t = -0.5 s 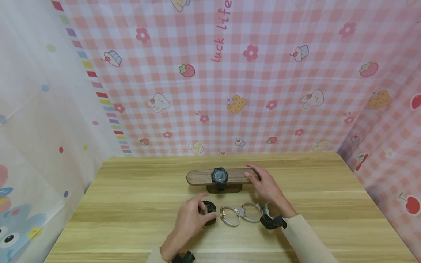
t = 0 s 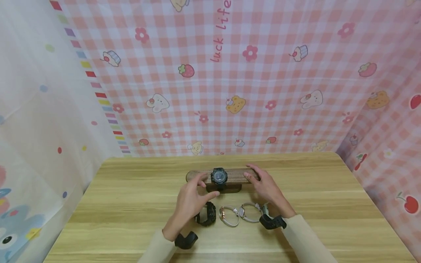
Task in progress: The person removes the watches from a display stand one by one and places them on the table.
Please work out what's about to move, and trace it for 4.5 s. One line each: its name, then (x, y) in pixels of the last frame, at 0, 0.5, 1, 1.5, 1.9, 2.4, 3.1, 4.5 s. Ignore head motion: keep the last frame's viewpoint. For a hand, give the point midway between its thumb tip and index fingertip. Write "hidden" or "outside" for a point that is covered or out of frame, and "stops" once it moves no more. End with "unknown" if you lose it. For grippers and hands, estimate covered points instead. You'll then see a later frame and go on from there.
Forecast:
black round-faced digital watch: (219, 177) (219, 176) (218, 176) (212, 177) (205, 177) (195, 177) (186, 179) (175, 205)
left hand: (212, 181) (219, 173) (220, 174) (215, 175) (208, 175) (198, 175) (189, 177) (181, 200)

